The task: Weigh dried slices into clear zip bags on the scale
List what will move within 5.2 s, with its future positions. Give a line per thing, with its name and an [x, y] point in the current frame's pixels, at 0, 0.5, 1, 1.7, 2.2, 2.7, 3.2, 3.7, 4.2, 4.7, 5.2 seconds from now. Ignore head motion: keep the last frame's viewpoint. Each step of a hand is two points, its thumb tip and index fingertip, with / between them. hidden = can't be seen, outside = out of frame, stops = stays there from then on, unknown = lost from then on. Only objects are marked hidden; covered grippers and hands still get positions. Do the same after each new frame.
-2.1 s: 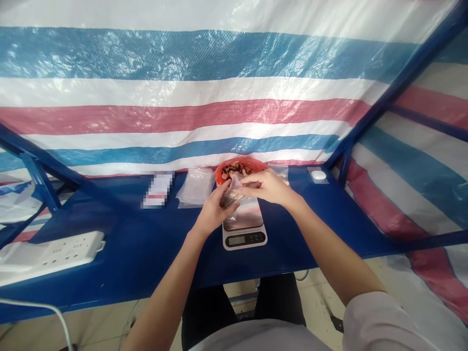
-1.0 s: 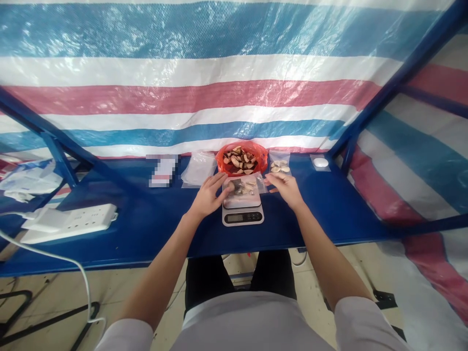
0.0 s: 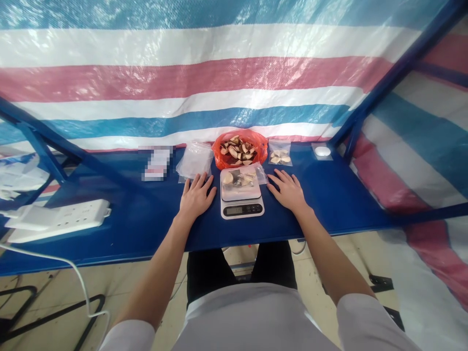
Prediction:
clear zip bag of dried slices: [242, 178] [242, 178] [242, 178] [244, 178] [233, 169] [227, 148] [227, 143] [229, 142] [230, 143] [228, 143] [215, 143]
left hand: [215, 188]/[214, 176] [214, 188]/[214, 177] [214, 179]/[215, 170] [235, 181]/[238, 169] [238, 178]/[235, 162] [224, 147]/[212, 150] [225, 142]/[215, 134] [219, 138]/[225, 129] [218, 135]/[230, 130] [217, 136]/[227, 128] [212, 140]/[203, 133]
right hand: [269, 184]/[267, 176] [269, 184]/[267, 175] [271, 171]/[267, 166] [252, 170]/[253, 166] [240, 148]/[231, 145] [241, 132]/[238, 128] [243, 129]/[242, 130] [239, 137]/[240, 135] [238, 140]/[238, 141] [239, 139]/[238, 139] [234, 134]/[233, 132]

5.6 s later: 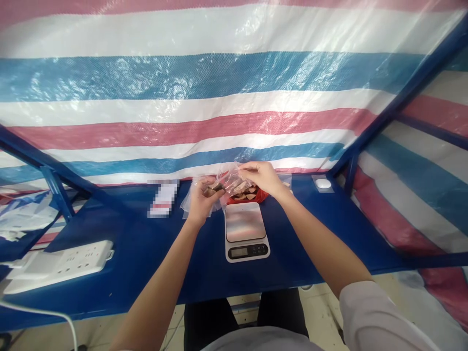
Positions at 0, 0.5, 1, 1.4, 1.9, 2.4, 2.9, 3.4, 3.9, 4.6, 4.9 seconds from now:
clear zip bag of dried slices: [223, 185] [233, 192] [249, 214] [252, 215] [248, 215] [248, 215] [248, 215] [248, 215] [248, 215] [251, 218] [252, 218]
left hand: [225, 191]/[214, 182] [242, 206]/[224, 180] [243, 223]/[246, 202] [244, 227]/[242, 206] [218, 219]/[221, 212] [220, 222]/[217, 209] [221, 222]/[217, 209] [220, 222]/[218, 209] [219, 221]/[217, 208] [242, 224]/[247, 215] [244, 223]/[249, 212]
right hand: [238, 172]/[235, 172] [230, 177]/[224, 181] [261, 202]/[259, 199] [268, 208]/[266, 205] [281, 210]/[278, 208] [276, 218]/[273, 208] [276, 218]/[273, 208] [276, 218]/[273, 208] [276, 217]/[274, 208] [270, 213]/[269, 209] [267, 213]/[266, 209]

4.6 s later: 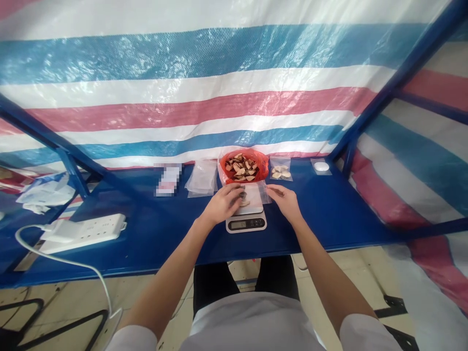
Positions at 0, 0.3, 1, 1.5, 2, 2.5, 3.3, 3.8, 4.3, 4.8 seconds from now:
left hand: [240, 199]/[245, 192] [242, 199]/[246, 190] [250, 179]/[254, 177] [245, 170]/[245, 170] [244, 170]/[238, 174] [244, 171]/[241, 178] [237, 174]/[238, 177] [235, 177]/[235, 181] [239, 178]/[238, 181] [241, 180]/[239, 182]
right hand: [266, 190]/[266, 188] [264, 190]/[263, 188] [254, 183]/[249, 184] [257, 172]/[254, 168] [263, 167]/[259, 172] [259, 169]/[259, 173] [256, 171]/[258, 176] [252, 173]/[253, 177] stops

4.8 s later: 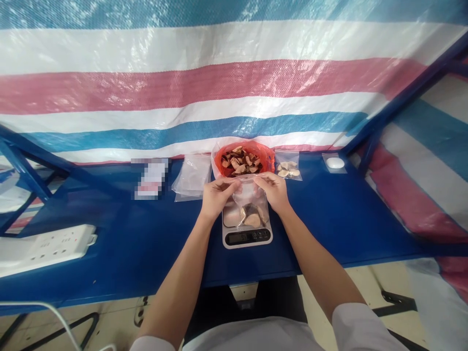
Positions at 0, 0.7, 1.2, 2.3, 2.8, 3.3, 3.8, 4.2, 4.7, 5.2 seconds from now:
clear zip bag of dried slices: [247, 204] [247, 205] [247, 206] [245, 205] [245, 206] [245, 206] [246, 205] [249, 206] [255, 203] [294, 181]
left hand: [241, 183]/[239, 184] [243, 184]/[241, 186] [242, 184]/[240, 188] [244, 183]/[243, 181] [245, 184]/[243, 183] [243, 183]/[241, 183] [243, 183]/[241, 189] [244, 183]/[243, 189] [254, 179]/[253, 183] [296, 160]/[290, 164]
right hand: [253, 178]/[253, 180] [250, 181]/[251, 181] [249, 182]/[250, 184] [252, 181]/[252, 192] [250, 183]/[247, 187] [250, 183]/[250, 185] [249, 182]/[249, 181] [251, 182]/[252, 185] [266, 177]/[260, 183] [310, 169]/[297, 168]

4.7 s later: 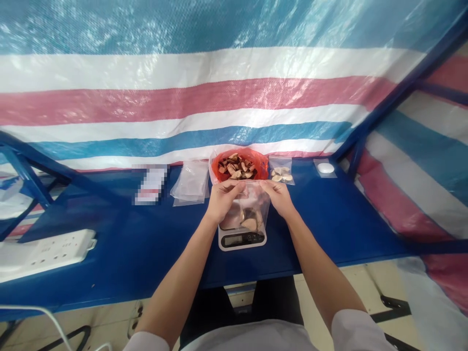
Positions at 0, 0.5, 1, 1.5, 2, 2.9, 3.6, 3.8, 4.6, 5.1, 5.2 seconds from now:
clear zip bag of dried slices: [249, 206] [285, 185] [306, 170] [300, 169] [300, 168] [301, 172] stops
left hand: [248, 184]/[247, 187] [286, 166]/[281, 169] [289, 167]/[291, 164] [286, 179]/[287, 171] [284, 179]/[284, 169] [285, 186]/[288, 175] [198, 189]/[204, 180] [198, 187]/[203, 181] [195, 185]/[199, 185] [181, 176]/[183, 173] [187, 180]/[188, 176]
right hand: [258, 182]/[254, 187] [299, 174]/[288, 173] [310, 167]/[307, 167] [303, 170]/[308, 156] [298, 175]/[293, 164] [286, 192]/[280, 185] [265, 194]/[260, 187] [265, 194]/[260, 187] [266, 194]/[260, 187] [261, 191]/[252, 186] [252, 191]/[243, 184]

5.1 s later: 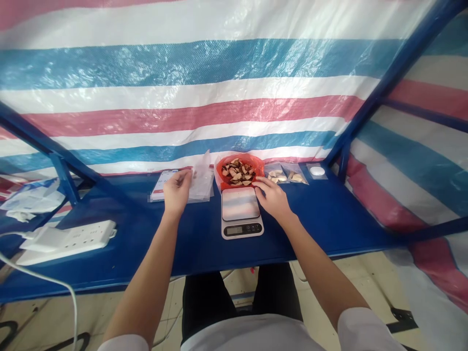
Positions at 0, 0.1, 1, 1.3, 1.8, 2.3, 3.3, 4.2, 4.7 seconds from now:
empty clear zip bag: [199, 171] [206, 172] [229, 189] [234, 197] [232, 199] [233, 199] [233, 195] [230, 197] [230, 190]
left hand: [192, 173]/[193, 172] [197, 175]/[197, 174] [209, 184]/[213, 183] [230, 183]/[231, 186] [233, 183]/[231, 189] [223, 189]/[220, 194] [239, 194]/[232, 176] [239, 202]/[232, 179] [241, 190]/[237, 175]
right hand: [258, 188]/[251, 184] [251, 187]/[243, 182] [244, 181]/[242, 180] [240, 186]/[237, 183] [234, 189]/[233, 187] [241, 185]/[239, 184] [238, 184]/[236, 182] [229, 190]/[226, 195] [232, 183]/[232, 190]

